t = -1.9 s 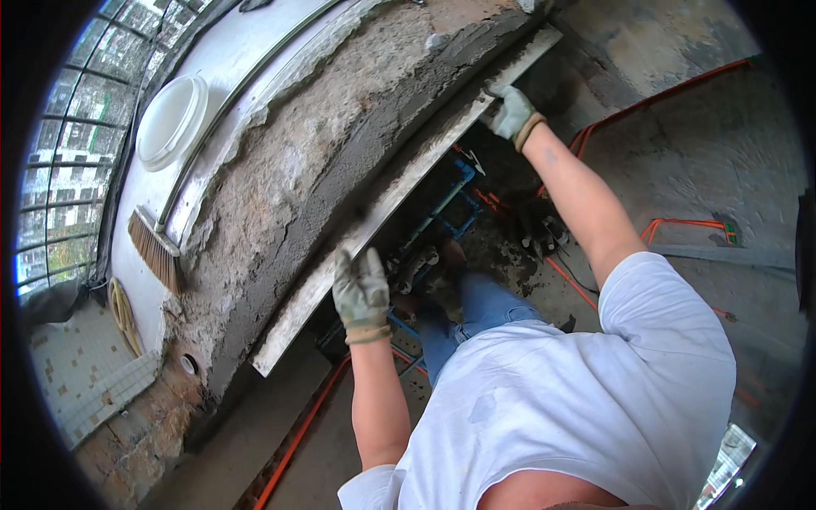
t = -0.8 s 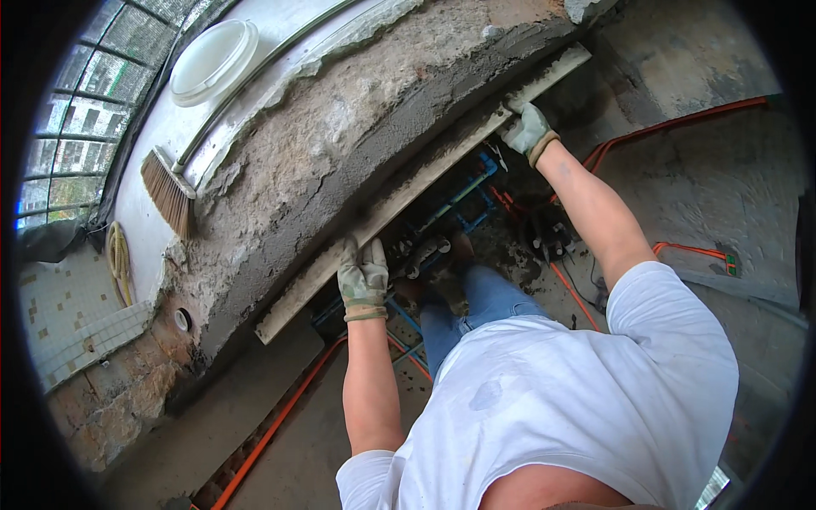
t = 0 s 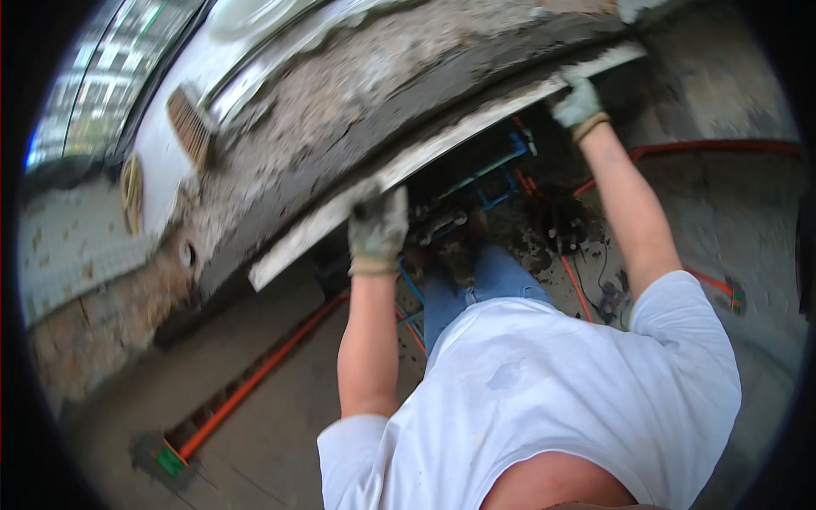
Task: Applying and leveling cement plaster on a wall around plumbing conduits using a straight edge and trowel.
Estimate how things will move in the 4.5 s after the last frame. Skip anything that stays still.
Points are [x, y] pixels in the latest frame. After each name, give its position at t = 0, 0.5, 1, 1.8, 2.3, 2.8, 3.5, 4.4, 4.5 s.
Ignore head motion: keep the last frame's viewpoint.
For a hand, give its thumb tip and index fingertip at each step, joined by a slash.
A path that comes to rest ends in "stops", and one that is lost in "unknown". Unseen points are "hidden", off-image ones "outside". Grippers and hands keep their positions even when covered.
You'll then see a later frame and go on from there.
long metal straight edge: [436, 145] [392, 170] [332, 213] [401, 163] [429, 235] [430, 214] [544, 181] [525, 182] [543, 178]
steel plastering trowel with wooden handle: hidden hidden hidden hidden hidden hidden [574, 211] [591, 227] [598, 221]
left hand: [367, 188]/[370, 182] [323, 219]/[323, 216] [265, 266]/[265, 263] [322, 216]/[325, 214] [346, 293]/[347, 283] [401, 246]/[381, 213] [552, 185]/[542, 172] [524, 180]/[521, 171] [551, 185]/[543, 172]
right hand: [560, 72]/[555, 69] [531, 82]/[529, 80] [448, 121]/[449, 119] [544, 73]/[541, 71] [532, 172]/[530, 168] [531, 185]/[520, 183] [573, 245]/[563, 247] [581, 249]/[579, 245] [586, 258]/[589, 252]

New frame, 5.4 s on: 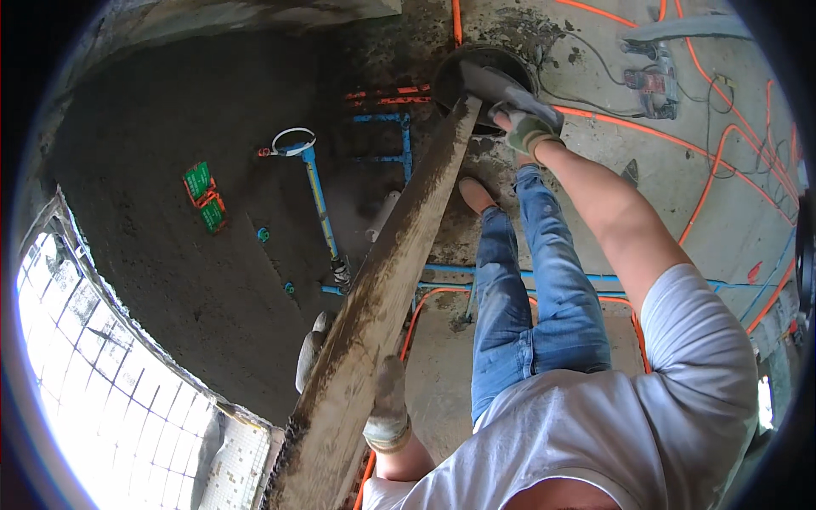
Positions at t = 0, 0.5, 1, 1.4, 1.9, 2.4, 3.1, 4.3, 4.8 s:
long metal straight edge: [372, 312] [291, 415] [206, 382] [318, 398] [362, 431] [409, 363] [394, 274] [345, 193] [342, 177]
steel plastering trowel with wooden handle: [504, 102] [493, 169] outside [512, 65] [522, 111] [462, 99] stops
left hand: [377, 368]/[314, 337] [377, 338]/[316, 307] [379, 285]/[336, 268] [357, 356]/[314, 335] [358, 473]/[343, 448] [408, 459]/[403, 445] [387, 326]/[389, 315] [359, 248]/[357, 242] [369, 235]/[364, 229]
right hand: [503, 124]/[510, 118] [527, 182]/[526, 184] outside [521, 120]/[542, 113] [512, 104]/[524, 115] [471, 162]/[473, 159] [379, 176]/[383, 180] [343, 152]/[340, 150] [326, 117]/[327, 117]

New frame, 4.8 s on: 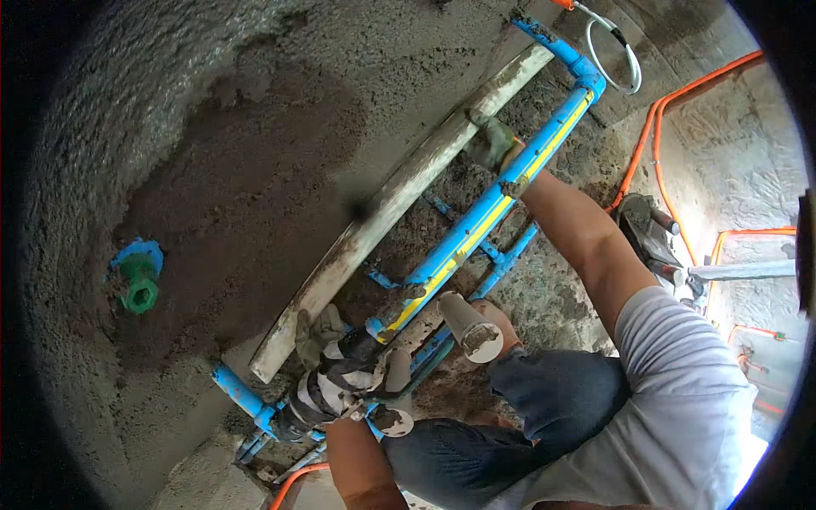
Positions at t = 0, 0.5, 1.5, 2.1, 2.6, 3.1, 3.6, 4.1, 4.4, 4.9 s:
long metal straight edge: [389, 204] [380, 215] [366, 231] [360, 237] [357, 237] [378, 201] [356, 219] [331, 253] [304, 283] [279, 316]
left hand: [330, 327]/[323, 311] [313, 336]/[301, 323] [301, 337]/[272, 323] [274, 366]/[216, 357] [253, 390]/[222, 369] [280, 358]/[225, 356] [212, 408]/[225, 387] [235, 383]/[239, 361] [220, 403]/[221, 384] [190, 445]/[191, 439]
right hand: [465, 113]/[457, 118] [451, 133]/[444, 134] [447, 135]/[442, 133] [430, 143]/[419, 141] [430, 136]/[421, 134] [497, 70]/[492, 71] [421, 134]/[412, 140] [495, 69]/[481, 72] [474, 92]/[461, 85] [372, 210]/[355, 198]

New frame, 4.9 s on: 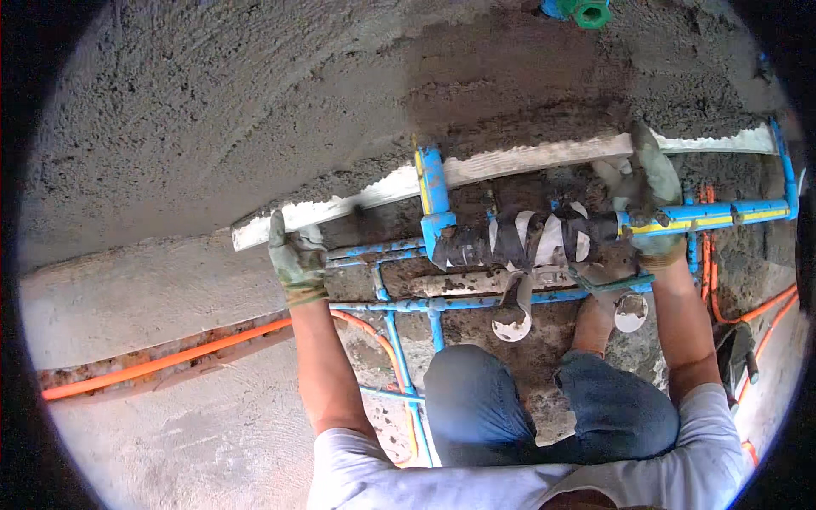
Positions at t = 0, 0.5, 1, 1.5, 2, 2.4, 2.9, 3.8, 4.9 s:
long metal straight edge: [504, 161] [568, 143] [599, 142] [638, 152] [593, 169] [584, 171] [597, 172] [567, 176] [539, 173]
left hand: [275, 215]/[282, 211] [346, 186]/[381, 175] [297, 214]/[307, 204] [438, 196]/[401, 160] [402, 191]/[374, 160] [434, 223]/[428, 207] [451, 237]/[451, 227] [436, 204]/[449, 203] [348, 210]/[374, 206]
right hand: [643, 148]/[628, 130] [736, 136]/[724, 131] [674, 161]/[649, 159] [727, 140]/[713, 140] [645, 157]/[640, 164] [670, 160]/[663, 156] [670, 160]/[661, 155] [661, 163]/[656, 159] [619, 164]/[606, 161]

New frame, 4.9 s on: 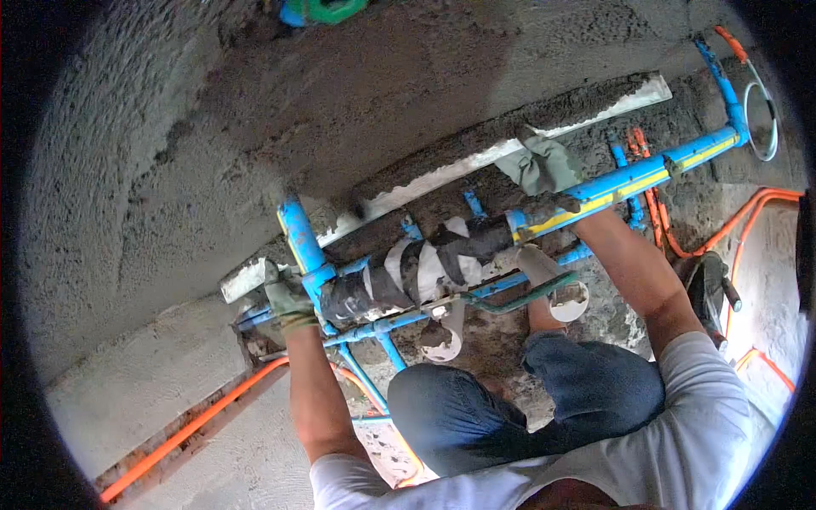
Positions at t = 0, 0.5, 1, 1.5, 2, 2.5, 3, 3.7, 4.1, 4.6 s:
long metal straight edge: [440, 172] [515, 136] [528, 133] [512, 144] [491, 152] [425, 170] [363, 185] [513, 117] [521, 122] [499, 207]
left hand: [266, 261]/[290, 250] [334, 246]/[335, 234] [385, 242]/[388, 234] [383, 255]/[387, 251] [346, 246]/[353, 244] [287, 248]/[293, 252] [209, 289]/[220, 283] [243, 260]/[273, 250] [356, 242]/[321, 209] [365, 291]/[359, 280]
right hand: [526, 137]/[510, 137] [613, 100]/[606, 95] [629, 93]/[627, 94] [607, 108]/[604, 111] [588, 112]/[584, 112] [585, 99]/[574, 105] [507, 126]/[478, 116] [638, 75]/[623, 69] [660, 80]/[649, 68] [612, 168]/[606, 164]

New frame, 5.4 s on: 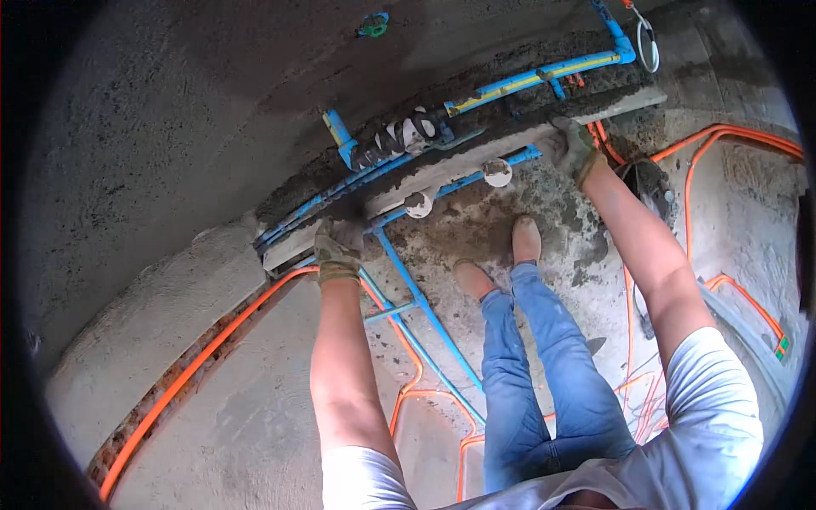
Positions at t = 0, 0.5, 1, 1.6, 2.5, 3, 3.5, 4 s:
long metal straight edge: [453, 163] [490, 219] [516, 374] [732, 368] [584, 219] [706, 258] [773, 291] hidden
steel plastering trowel with wooden handle: [658, 198] [658, 198] [658, 198] [658, 198] [658, 204] [686, 249] [701, 279] [757, 363]
left hand: [323, 217]/[339, 202] [342, 301]/[351, 288] [466, 408]/[510, 383] [734, 431]/[735, 391] [615, 504]/[582, 428] [770, 338]/[760, 266] [785, 314]/[778, 242] [756, 313]/[765, 285]
right hand: [556, 117]/[551, 122] [604, 159]/[594, 158] [659, 254]/[648, 246] [673, 304]/[655, 304] [651, 186]/[648, 190] [679, 240]/[666, 247] [690, 278]/[683, 282] [744, 362]/[735, 364]

